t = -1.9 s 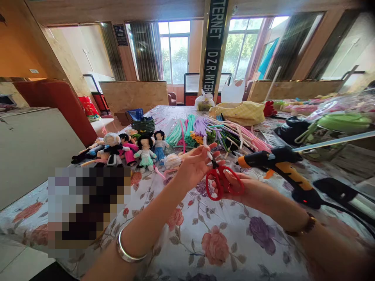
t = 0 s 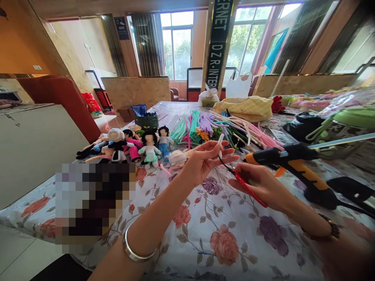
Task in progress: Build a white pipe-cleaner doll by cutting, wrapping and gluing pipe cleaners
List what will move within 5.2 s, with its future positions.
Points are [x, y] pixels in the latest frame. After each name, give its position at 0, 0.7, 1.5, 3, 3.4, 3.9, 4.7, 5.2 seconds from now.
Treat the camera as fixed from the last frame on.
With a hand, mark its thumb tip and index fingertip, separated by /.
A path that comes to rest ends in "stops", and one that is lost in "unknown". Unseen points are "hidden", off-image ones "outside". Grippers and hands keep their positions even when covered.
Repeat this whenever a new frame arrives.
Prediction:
right hand: [227, 183]/[242, 185] [226, 182]/[243, 186] [225, 183]/[242, 186] [228, 183]/[248, 187] [230, 184]/[245, 188] stops

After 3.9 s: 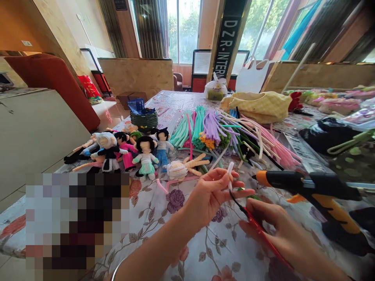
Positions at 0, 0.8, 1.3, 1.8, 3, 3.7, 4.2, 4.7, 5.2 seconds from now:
short white pipe cleaner piece: [230, 174] [229, 174] [230, 175] [231, 176] [234, 177] [224, 166] [224, 169] [225, 168] [228, 170]
left hand: [234, 176]/[232, 179] [232, 175]/[231, 180] [232, 176]/[231, 178] [233, 177]/[233, 180] [235, 179]/[234, 181] [227, 167]/[227, 173] [232, 172]/[231, 166] [232, 171]/[232, 173] [233, 172]/[234, 173]
right hand: [238, 221]/[261, 232] [235, 220]/[259, 229] [235, 218]/[258, 228] [234, 219]/[258, 227] [234, 218]/[258, 227] [238, 217]/[256, 226] [237, 217]/[252, 224] [237, 216]/[251, 221] [236, 219]/[252, 225]

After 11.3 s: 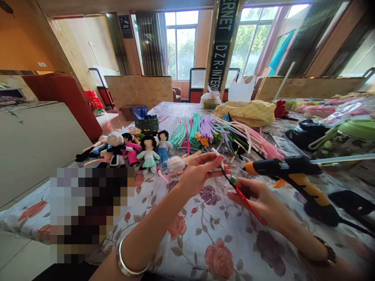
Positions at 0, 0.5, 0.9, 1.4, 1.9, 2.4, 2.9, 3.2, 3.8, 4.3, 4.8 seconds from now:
red-handled scissors: [242, 197] [241, 196] [240, 196] [252, 187] [253, 184] [254, 182] [246, 189] [238, 197] [240, 195] stops
short white pipe cleaner piece: [220, 158] [220, 159] [219, 158] [222, 158] [231, 169] [233, 168] [220, 156] [219, 155] [220, 157] stops
left hand: [224, 157]/[223, 161] [225, 158]/[224, 161] [225, 158]/[223, 161] [228, 160]/[226, 165] [237, 173]/[234, 178] [238, 172]/[237, 175] [226, 157]/[226, 161] [225, 157]/[224, 161] [226, 159]/[226, 162] stops
right hand: [226, 195]/[245, 200] [225, 195]/[247, 201] [225, 196]/[247, 201] [237, 182]/[243, 194] [235, 181]/[237, 183] [236, 181]/[241, 180] [231, 188]/[241, 194] [225, 197]/[240, 201] [226, 194]/[242, 199] [226, 194]/[244, 199] [226, 193]/[246, 199]

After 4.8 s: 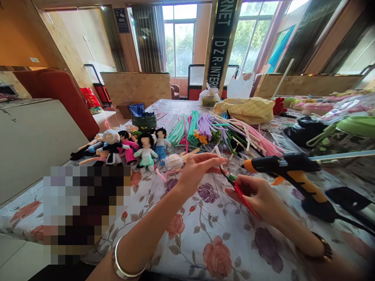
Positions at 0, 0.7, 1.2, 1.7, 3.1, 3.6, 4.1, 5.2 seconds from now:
red-handled scissors: [238, 191] [238, 193] [248, 191] [251, 180] [253, 188] [243, 194] [241, 194] [240, 191]
short white pipe cleaner piece: [219, 156] [218, 156] [216, 151] [230, 163] [224, 161] [220, 156] stops
left hand: [226, 157]/[226, 161] [225, 157]/[225, 161] [222, 154]/[222, 159] [237, 169]/[233, 173] [228, 167]/[227, 167] [222, 159]/[224, 160] [223, 159]/[223, 160] [223, 158]/[220, 158]
right hand: [224, 191]/[244, 197] [224, 193]/[243, 198] [231, 189]/[244, 201] [235, 178]/[233, 177] [232, 188]/[239, 182] [226, 201]/[233, 198] [222, 200]/[230, 197] [227, 192]/[241, 196]

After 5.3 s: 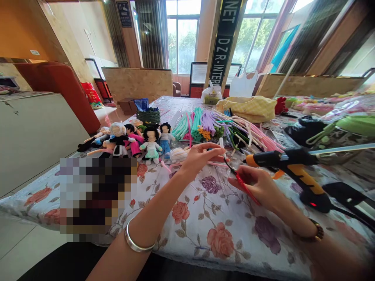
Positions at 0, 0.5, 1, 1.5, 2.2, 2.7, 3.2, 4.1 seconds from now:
short white pipe cleaner piece: [223, 148] [223, 150] [221, 149] [214, 142] [240, 161] [248, 158] [253, 155] [251, 158]
unfinished white-headed pipe-cleaner doll: [182, 155] [182, 155] [182, 155] [182, 155] [182, 155] [182, 155] [182, 155] [199, 134]
left hand: [227, 149]/[223, 150] [228, 150]/[223, 152] [225, 149]/[221, 151] [217, 144]/[213, 148] [236, 169]/[237, 170] [233, 157]/[228, 155] [190, 145]/[170, 139] [206, 137]/[189, 128]
right hand: [229, 181]/[243, 185] [230, 179]/[246, 184] [230, 180]/[245, 186] [235, 180]/[237, 181] [248, 159]/[242, 159] [252, 157]/[247, 161] [251, 158]/[242, 153] [246, 159]/[240, 166]

